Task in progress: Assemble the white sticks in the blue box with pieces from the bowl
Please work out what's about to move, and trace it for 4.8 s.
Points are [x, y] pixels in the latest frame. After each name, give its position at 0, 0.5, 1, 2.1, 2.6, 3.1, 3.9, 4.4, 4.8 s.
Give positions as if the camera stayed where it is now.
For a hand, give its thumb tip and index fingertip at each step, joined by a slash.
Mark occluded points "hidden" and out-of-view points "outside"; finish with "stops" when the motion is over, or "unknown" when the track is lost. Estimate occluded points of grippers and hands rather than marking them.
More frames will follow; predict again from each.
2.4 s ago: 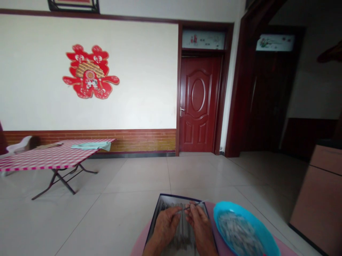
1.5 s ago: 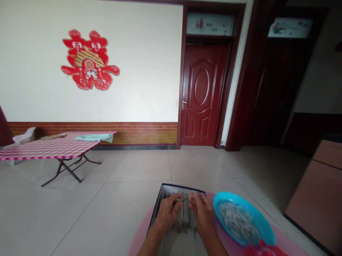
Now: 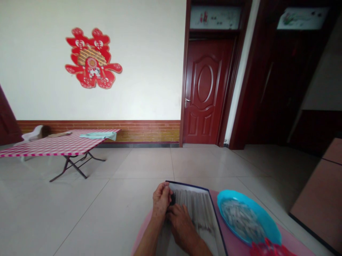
pen with black grip: [172, 201] [171, 208] [174, 213] hidden hidden hidden hidden hidden hidden
white pen stick: hidden hidden hidden hidden [203, 224] [205, 225] [194, 218] stops
small black pen grip: hidden hidden hidden hidden hidden outside [205, 216] stops
left hand: [170, 185]/[169, 184] [171, 187]/[171, 184] [176, 192]/[175, 188] [185, 201]/[186, 196] [200, 225]/[204, 221] [202, 224]/[205, 224] [199, 217]/[202, 214] [200, 217]/[203, 215] [199, 218]/[203, 216]
right hand: [172, 220]/[164, 218] [178, 224]/[171, 227] [211, 228]/[205, 231] unknown

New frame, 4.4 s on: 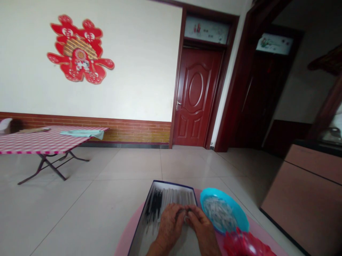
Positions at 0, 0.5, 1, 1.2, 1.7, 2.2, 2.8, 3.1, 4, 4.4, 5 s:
white pen stick: [177, 213] [177, 213] [172, 216] [171, 215] [171, 216] stops
small black pen grip: [187, 211] [187, 212] [185, 212] [185, 212] [185, 214] [184, 216] stops
left hand: [183, 212]/[186, 210] [183, 213]/[186, 211] [181, 214]/[186, 212] [181, 214]/[185, 212] [181, 214]/[185, 214] [180, 216]/[184, 220] stops
right hand: [189, 211]/[188, 207] [188, 213]/[187, 209] [187, 215]/[184, 210] [187, 214]/[184, 210] [186, 213]/[183, 213] [187, 212]/[183, 216] [185, 212]/[182, 220] [186, 213]/[185, 221] [185, 214]/[183, 219] [185, 214]/[182, 221] [187, 213]/[183, 222]

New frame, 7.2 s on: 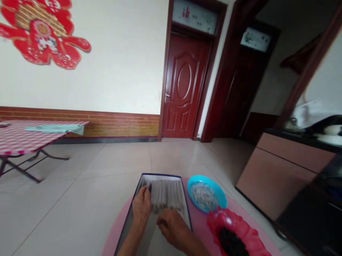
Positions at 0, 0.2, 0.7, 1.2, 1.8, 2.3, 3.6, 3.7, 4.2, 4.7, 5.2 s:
white pen stick: hidden hidden [165, 197] [166, 199] [165, 194] [164, 200] [165, 197] [166, 198] [166, 196] [161, 198] [158, 202]
small black pen grip: hidden hidden hidden hidden [177, 195] [171, 199] hidden hidden hidden hidden hidden
translucent pen cap: hidden hidden hidden hidden hidden hidden hidden hidden [204, 190] [170, 194] [169, 195]
left hand: [149, 187]/[151, 188] [155, 191]/[157, 189] [164, 199]/[166, 194] [163, 201]/[167, 197] [165, 199]/[169, 192] [168, 201]/[171, 197] [165, 200]/[168, 195] [165, 200]/[168, 195] [165, 199]/[168, 195] [164, 197]/[167, 196] [164, 199]/[168, 199]
right hand: [164, 225]/[158, 227] [181, 218]/[176, 219] [229, 237]/[225, 235] [226, 229]/[226, 234] [177, 197]/[178, 198] [170, 201]/[171, 200] [214, 200]/[208, 198] [213, 201]/[208, 198] [203, 192]/[202, 192] [171, 192]/[171, 189] [169, 195]/[170, 192]

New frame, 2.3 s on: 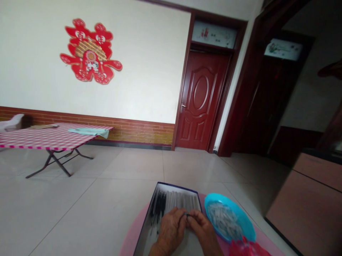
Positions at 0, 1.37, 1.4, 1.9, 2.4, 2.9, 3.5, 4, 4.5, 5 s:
translucent pen cap: hidden hidden hidden [224, 212] [186, 209] [185, 210] [182, 212] stops
left hand: [184, 216]/[188, 213] [181, 214]/[184, 210] [181, 214]/[184, 210] [181, 214]/[183, 210] [180, 212]/[183, 210] [179, 214]/[183, 214] [177, 217]/[181, 206] [178, 215]/[179, 200] [178, 215]/[180, 216] [179, 214]/[182, 217]
right hand: [187, 217]/[187, 216] [236, 227]/[229, 223] [236, 228]/[229, 223] [223, 214]/[222, 215] [187, 207]/[187, 204] [185, 210]/[186, 206] [185, 210]/[185, 206] [186, 210]/[185, 205] [186, 210]/[185, 205] [186, 207]/[186, 212]

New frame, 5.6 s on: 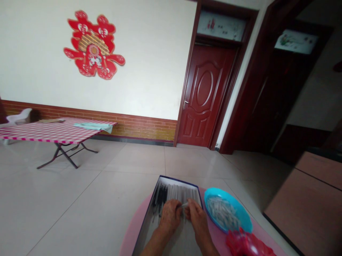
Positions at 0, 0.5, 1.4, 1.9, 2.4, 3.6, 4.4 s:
left hand: [178, 209]/[182, 208] [177, 207]/[181, 206] [177, 207]/[181, 207] [179, 207]/[182, 208] [181, 206]/[185, 212] [183, 207]/[188, 211] [171, 244]/[175, 251]
right hand: [188, 200]/[186, 200] [187, 199]/[186, 206] [187, 200]/[186, 208] [188, 199]/[186, 210] [191, 199]/[186, 196] [188, 200]/[183, 198] [195, 198]/[193, 196]

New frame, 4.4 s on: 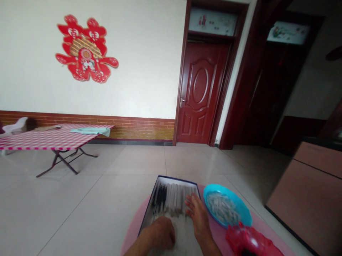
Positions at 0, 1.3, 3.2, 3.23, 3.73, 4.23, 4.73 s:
left hand: [171, 243]/[176, 249] [165, 255]/outside [164, 221]/[172, 217] [164, 222]/[172, 218] [164, 231]/[176, 222] unknown
right hand: [193, 195]/[192, 193] [177, 212]/[175, 212] [192, 247]/[182, 239] [192, 248]/[182, 238] [193, 250]/[183, 238] [191, 247]/[183, 237] [192, 246]/[183, 235]

